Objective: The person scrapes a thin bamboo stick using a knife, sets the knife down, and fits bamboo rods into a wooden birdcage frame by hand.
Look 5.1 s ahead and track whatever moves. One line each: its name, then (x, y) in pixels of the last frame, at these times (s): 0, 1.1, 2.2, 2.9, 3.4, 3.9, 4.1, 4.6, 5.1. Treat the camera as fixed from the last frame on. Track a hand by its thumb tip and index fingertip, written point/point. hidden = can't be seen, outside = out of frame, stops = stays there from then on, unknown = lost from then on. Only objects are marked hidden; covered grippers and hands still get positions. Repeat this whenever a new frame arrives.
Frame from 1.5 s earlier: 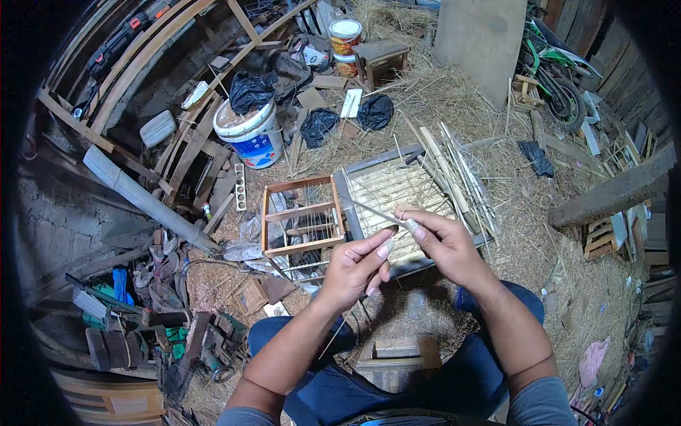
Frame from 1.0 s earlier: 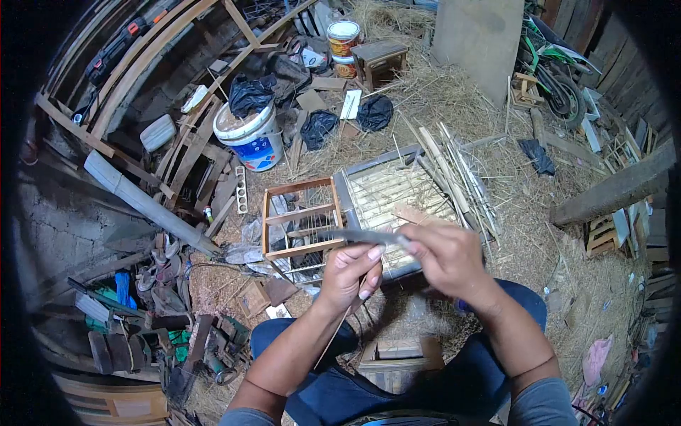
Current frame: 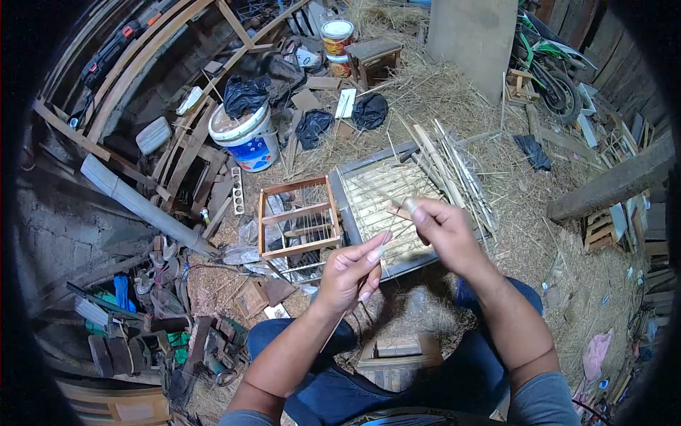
knife with black handle: (396, 202) (372, 232) (374, 231) (376, 217) (372, 234) (369, 231) (366, 233) (372, 230) (373, 233)
thin bamboo stick: (356, 293) (347, 296) (347, 297) (347, 296) (347, 294) (341, 295) (340, 295) (345, 296) (352, 295)
left hand: (376, 251)/(389, 233) (364, 249)/(378, 231) (363, 249)/(378, 234) (363, 250)/(380, 231) (362, 247)/(380, 238) (354, 246)/(373, 232) (353, 245)/(373, 233) (362, 250)/(378, 230) (370, 253)/(383, 237)
right hand: (413, 207)/(397, 201) (402, 236)/(399, 230) (397, 239)/(394, 230) (405, 224)/(397, 205) (401, 239)/(399, 226) (396, 238)/(393, 232) (399, 236)/(396, 229) (404, 224)/(401, 220) (399, 231)/(397, 223)

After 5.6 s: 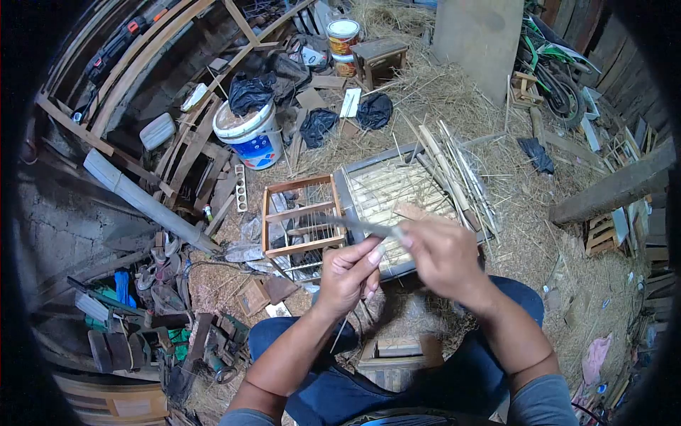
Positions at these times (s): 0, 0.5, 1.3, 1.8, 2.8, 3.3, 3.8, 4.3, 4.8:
knife with black handle: (379, 230) (376, 231) (437, 177) (468, 162) (465, 157) (481, 151) (490, 147) (478, 153) (450, 203)
thin bamboo stick: (360, 292) (360, 292) (371, 275) (398, 258) (403, 247) (416, 235) (422, 233) (413, 242) (383, 250)
left hand: (377, 252)/(385, 235) (380, 255)/(388, 233) (381, 258)/(394, 239) (396, 266)/(406, 249) (394, 265)/(399, 270) (394, 274)/(397, 273) (391, 281)/(395, 267) (388, 278)/(397, 265) (370, 260)/(382, 252)
right hand: (406, 236)/(405, 228) (412, 228)/(407, 221) (415, 215)/(417, 213) (444, 180)/(439, 193) (439, 175)/(438, 184) (461, 160)/(449, 167) (472, 153)/(459, 160) (455, 161)/(451, 173) (420, 215)/(422, 199)

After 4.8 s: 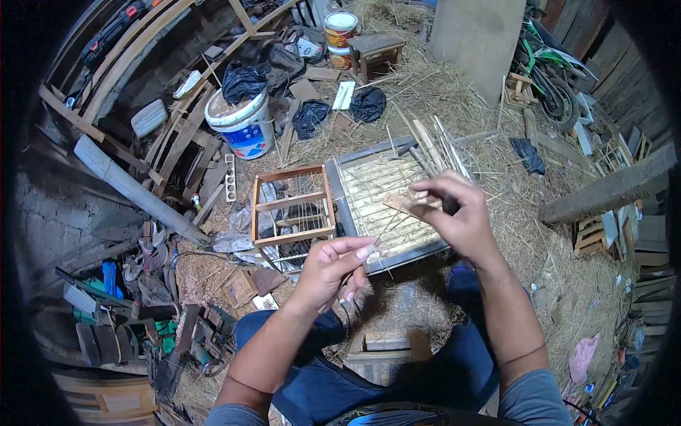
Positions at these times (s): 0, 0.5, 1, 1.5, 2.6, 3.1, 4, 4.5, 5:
knife with black handle: (447, 194) (390, 229) (395, 198) (389, 205) (365, 227) (358, 242) (361, 236) (357, 246) (359, 248)
thin bamboo stick: (378, 240) (334, 251) (364, 224) (355, 225) (363, 238) (365, 246) (367, 253) (360, 269) (353, 275)
left hand: (364, 249)/(376, 242) (332, 235)/(355, 234) (358, 233)/(358, 214) (354, 228)/(357, 223) (362, 246)/(369, 222) (366, 250)/(371, 225) (367, 252)/(371, 228) (359, 251)/(372, 227) (354, 255)/(369, 231)
right hand: (417, 205)/(419, 189) (415, 227)/(405, 221) (372, 245)/(377, 245) (378, 232)/(378, 232) (396, 228)/(391, 221) (396, 233)/(395, 221) (391, 239)/(391, 226) (390, 247)/(390, 235) (391, 252)/(389, 238)

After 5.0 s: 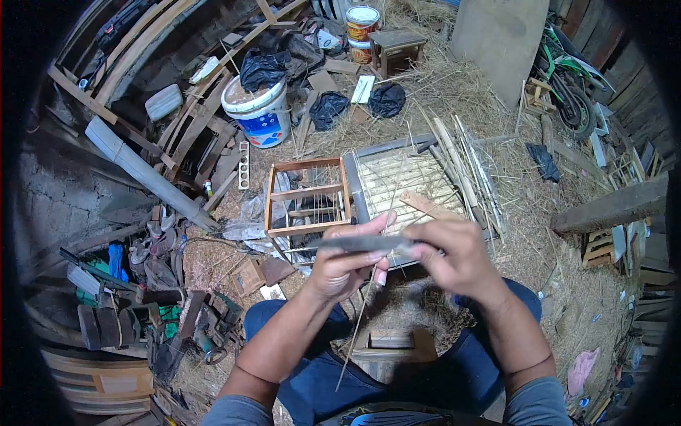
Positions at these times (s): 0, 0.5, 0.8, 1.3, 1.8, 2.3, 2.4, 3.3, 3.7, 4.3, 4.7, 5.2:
knife with black handle: (381, 244) (399, 211) (399, 216) (388, 226) (381, 241) (413, 203) (419, 186) (401, 210) (395, 226) (398, 213) (400, 210) (393, 218)
thin bamboo stick: (373, 272) (377, 273) (379, 277) (374, 274) (376, 273) (386, 257) (396, 258) (372, 269) (372, 268) (363, 269) (369, 264) (363, 270)
left hand: (377, 251)/(392, 227) (383, 261)/(397, 223) (386, 264)/(400, 219) (377, 259)/(396, 221) (379, 257)/(395, 215) (386, 268)/(403, 223) (392, 274)/(410, 231) (388, 239)/(399, 220) (391, 237)/(399, 214) (380, 241)/(395, 215) (383, 234)/(400, 221) (380, 241)/(394, 216)
right hand: (414, 250)/(412, 235) (431, 225)/(429, 211) (424, 224)/(426, 214) (423, 238)/(421, 223) (412, 248)/(413, 235) (432, 208)/(419, 192) (438, 201)/(417, 186) (424, 223)/(423, 209) (422, 236)/(418, 223) (427, 222)/(424, 211) (427, 222)/(424, 205) (421, 226)/(417, 213)

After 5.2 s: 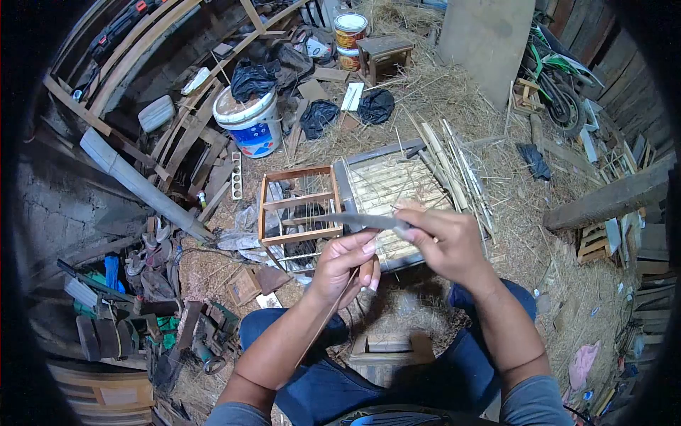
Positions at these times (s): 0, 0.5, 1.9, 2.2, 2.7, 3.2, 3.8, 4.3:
knife with black handle: (381, 223) (413, 183) (385, 219) (378, 235) (395, 197) (374, 241) (377, 226) (397, 205)
left hand: (369, 245)/(382, 221) (388, 256)/(393, 227) (371, 243)/(386, 231) (375, 249)/(386, 229) (384, 253)/(396, 235) (376, 243)/(388, 229) (374, 241)/(384, 226) (375, 246)/(382, 223)
right hand: (408, 230)/(404, 217) (426, 199)/(413, 186) (411, 233)/(411, 222) (412, 241)/(406, 229) (414, 218)/(402, 205) (404, 242)/(404, 230) (406, 239)/(404, 230) (418, 220)/(419, 211)

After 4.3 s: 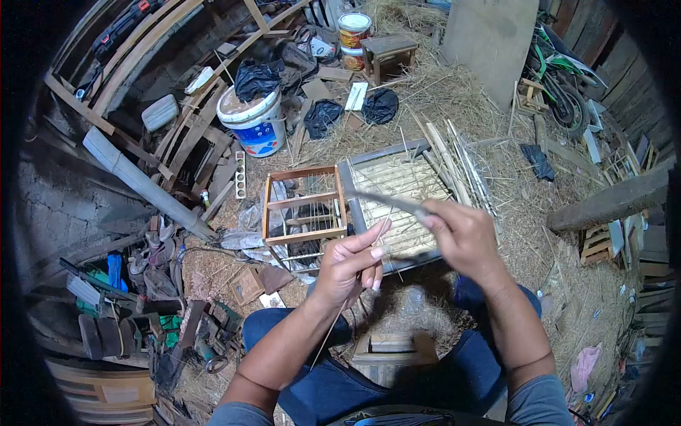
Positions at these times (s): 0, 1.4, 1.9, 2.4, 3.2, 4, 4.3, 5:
knife with black handle: (402, 206) (394, 221) (399, 212) (410, 193) (405, 208) (403, 222) (384, 285) (372, 288)
thin bamboo stick: (356, 279) (369, 278) (370, 280) (395, 274) (378, 274) (372, 301) (355, 336) (331, 356)
left hand: (380, 247)/(387, 224) (388, 240)/(397, 225) (389, 251)/(395, 229) (404, 244)/(412, 228) (396, 244)/(405, 237) (396, 263)/(409, 258) (386, 294)/(402, 278) (355, 329)/(371, 279)
right hand: (423, 221)/(424, 212) (417, 224)/(412, 212) (419, 226)/(415, 212) (429, 210)/(416, 195) (430, 221)/(426, 206) (431, 241)/(425, 227) (424, 287)/(424, 270) (406, 308)/(407, 286)

